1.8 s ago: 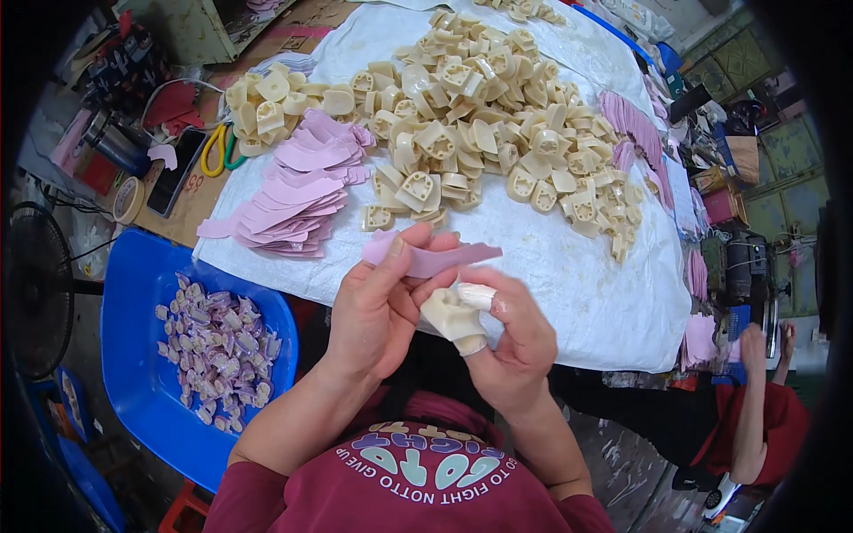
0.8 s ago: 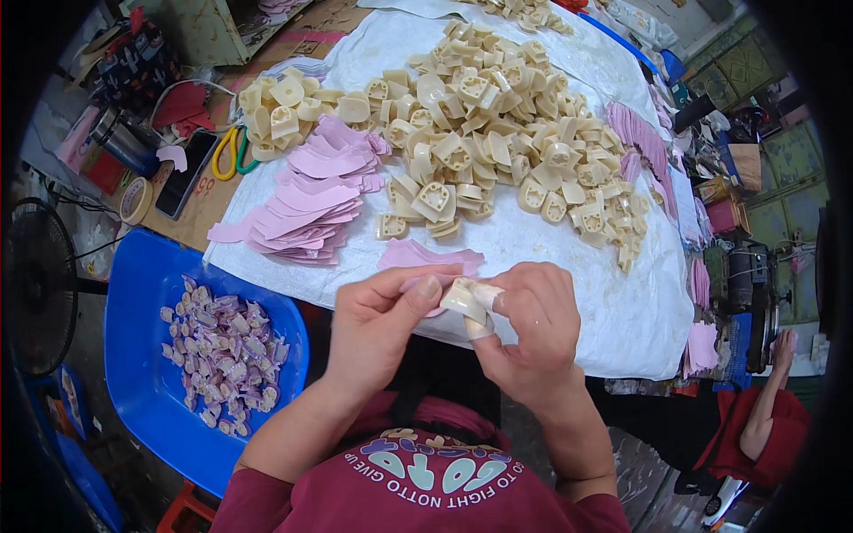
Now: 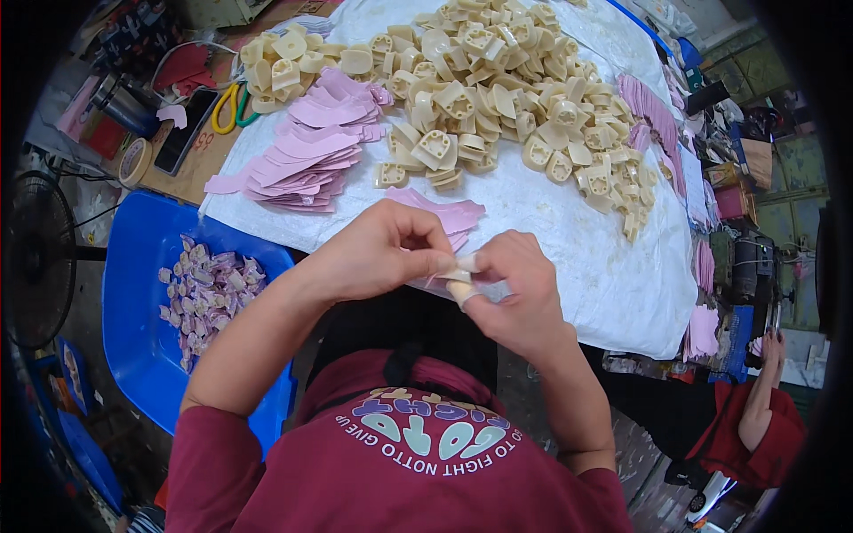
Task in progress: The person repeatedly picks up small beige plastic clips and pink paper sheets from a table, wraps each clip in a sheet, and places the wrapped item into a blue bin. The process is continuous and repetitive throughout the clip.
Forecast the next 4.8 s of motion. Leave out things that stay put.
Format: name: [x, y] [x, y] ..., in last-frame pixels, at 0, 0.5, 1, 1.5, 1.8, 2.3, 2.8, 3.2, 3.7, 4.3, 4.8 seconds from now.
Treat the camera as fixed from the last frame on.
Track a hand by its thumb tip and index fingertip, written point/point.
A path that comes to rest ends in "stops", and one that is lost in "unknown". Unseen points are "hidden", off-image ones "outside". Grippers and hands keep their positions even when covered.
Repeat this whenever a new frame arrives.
beige plastic clip: [456, 276] [460, 257] [442, 261] [471, 278] [470, 253] [471, 260] [465, 270] [457, 265] [445, 252] [447, 259] [456, 252]
pink glitter wrapping sheet: [440, 282] [442, 273] [461, 256] [491, 271] [479, 261] [485, 266] [464, 284] [454, 267] [436, 256] [442, 268] [441, 247]
left hand: [448, 272]/[451, 269] [446, 249]/[447, 242] [430, 282]/[427, 261] [445, 294]/[462, 283] [447, 268]/[464, 257] [459, 269]/[471, 258] [467, 273]/[460, 266] [444, 267]/[443, 262] [428, 233]/[447, 200] [436, 209]/[440, 171] [439, 250]/[441, 187]
right hand: [467, 287]/[480, 273] [452, 274]/[468, 266] [467, 282]/[505, 212] [504, 280]/[486, 259] [481, 274]/[469, 257] [499, 274]/[487, 250] [478, 274]/[481, 260] [470, 277]/[473, 266] [484, 253]/[489, 211] [448, 247]/[436, 217] [446, 277]/[452, 214]

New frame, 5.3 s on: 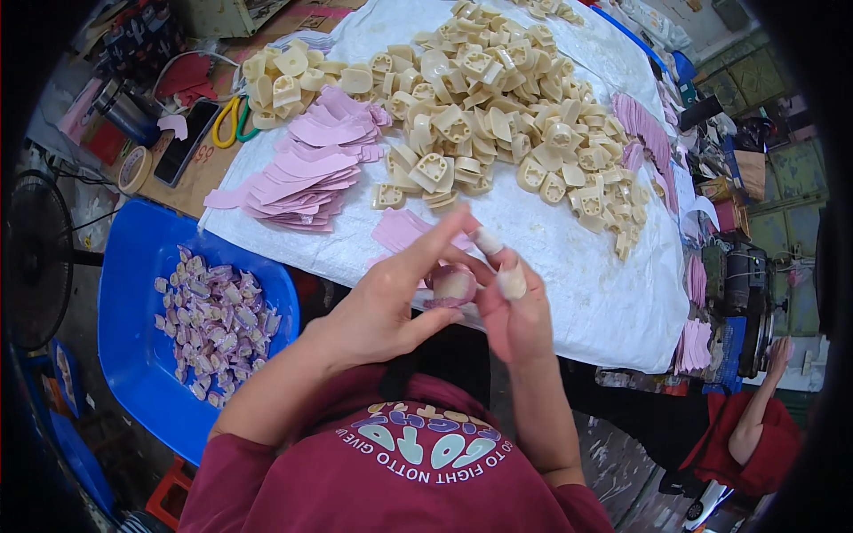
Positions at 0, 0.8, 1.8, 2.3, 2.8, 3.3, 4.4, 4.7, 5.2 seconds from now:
beige plastic clip: [452, 284] [463, 293] [448, 271] [211, 273] hidden hidden hidden hidden hidden
pink glitter wrapping sheet: [450, 297] [461, 305] [445, 259] [211, 268] hidden hidden hidden hidden hidden
pink glitter wrapping sheet: hidden [418, 229] [418, 229] [413, 231] [440, 257] [500, 240] [412, 233] [450, 241] [522, 200]
small stack of pink sheets: [411, 236] [411, 236] [411, 236] [401, 252] [424, 280] [445, 260] [479, 251] stops
left hand: [460, 317]/[467, 200] [456, 306]/[461, 261] [458, 280]/[434, 253] [233, 273]/[208, 250] [411, 275]/[408, 245] [410, 269]/[417, 235] [404, 223]/[425, 217] [446, 230]/[467, 224] [527, 191]/[537, 186]
right hand: [497, 263]/[478, 229] [501, 273]/[481, 262] [462, 265]/[453, 241] [439, 254]/[444, 234] [455, 278]/[462, 264] [510, 251]/[510, 247] [556, 118]/[553, 116] [534, 209]/[540, 198] [571, 257]/[568, 237]

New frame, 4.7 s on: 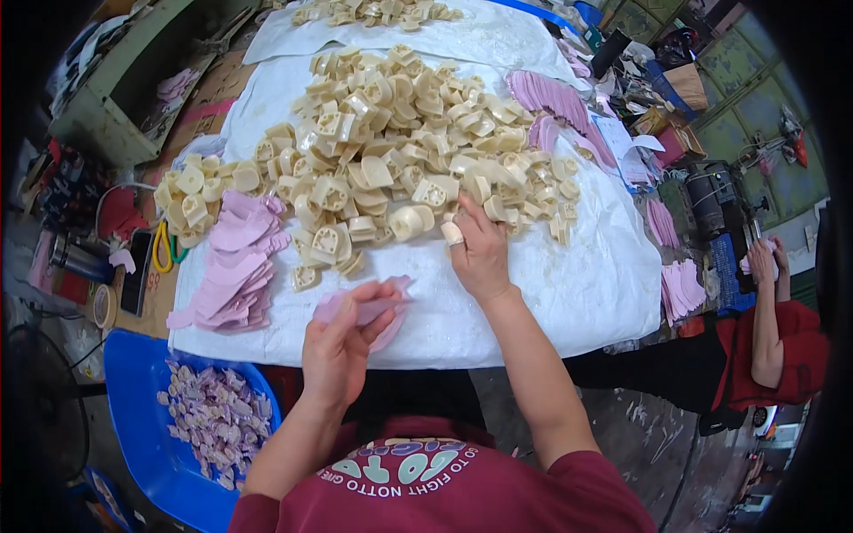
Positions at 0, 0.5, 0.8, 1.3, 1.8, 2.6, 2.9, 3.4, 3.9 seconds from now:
beige plastic clip: hidden [497, 261] [418, 300] [380, 351] [385, 353] [393, 346] [389, 363] [387, 355] [392, 338]
pink glitter wrapping sheet: [363, 305] [428, 234] [404, 245] [358, 317] [348, 330] [372, 352] [375, 371] [371, 363] [377, 355]
left hand: [350, 300]/[374, 283] [425, 227]/[440, 213] [394, 242]/[411, 220] [327, 312]/[359, 287] [325, 325]/[371, 298] [368, 348]/[376, 343] [379, 364]/[379, 359] [368, 341]/[378, 332] [374, 340]/[379, 332]
right hand: [450, 234]/[454, 220] [500, 269]/[492, 249] [430, 315]/[431, 280] [398, 353]/[404, 338] [400, 357]/[406, 345] [415, 360]/[417, 348] [408, 366]/[409, 359] [395, 365]/[406, 353] [392, 352]/[405, 342]

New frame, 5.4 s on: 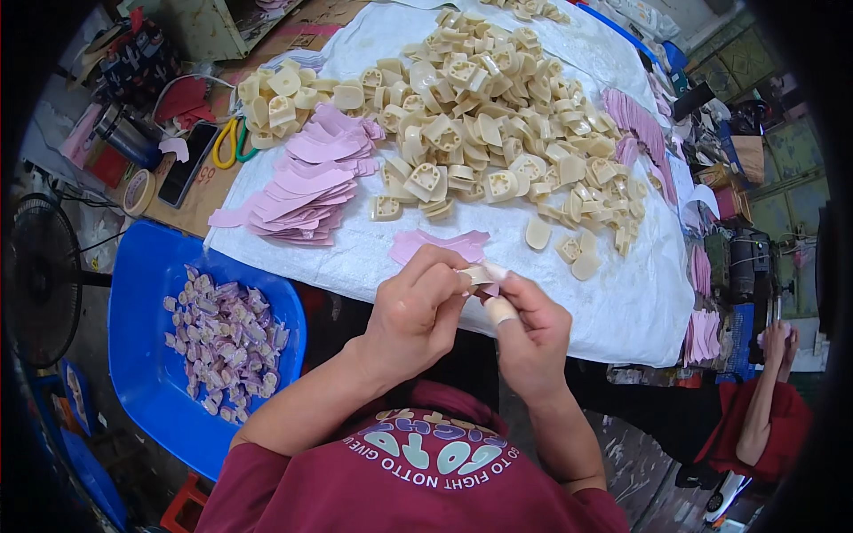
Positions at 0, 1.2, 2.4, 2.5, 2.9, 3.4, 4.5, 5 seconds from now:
beige plastic clip: [476, 276] [458, 302] [453, 262] [451, 264] [442, 271] [477, 270] [458, 336] [448, 329]
pink glitter wrapping sheet: [489, 286] [455, 306] hidden hidden hidden [460, 258] [443, 345] [435, 338]
left hand: [456, 292]/[465, 284] [450, 305]/[451, 293] [437, 236]/[436, 186] [437, 232]/[433, 183] [444, 232]/[440, 185] [467, 266]/[469, 198] [437, 349]/[493, 284] [437, 338]/[475, 276]
right hand: [495, 304]/[488, 276] [480, 304]/[481, 294] [461, 257]/[442, 223] [452, 253]/[436, 220] [448, 274]/[439, 227] [462, 297]/[471, 236] [473, 297]/[457, 287] [467, 308]/[457, 296]

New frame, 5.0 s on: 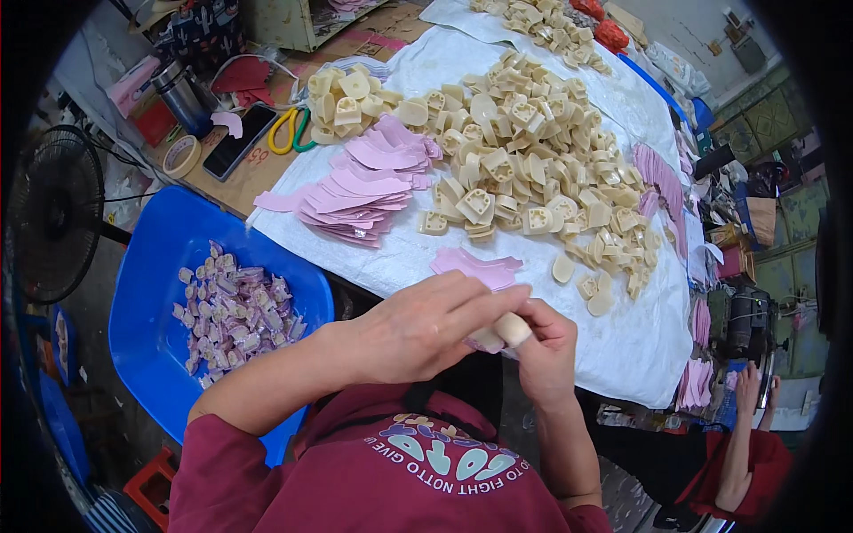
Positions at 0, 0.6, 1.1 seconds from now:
beige plastic clip: [488, 337] [506, 312] [513, 304]
pink glitter wrapping sheet: [475, 344] [497, 324] [509, 319]
left hand: [476, 344]/[524, 292] [503, 338]/[512, 289] [515, 325]/[513, 275]
right hand: [505, 322]/[497, 310] [539, 301]/[524, 290] [548, 287]/[526, 274]

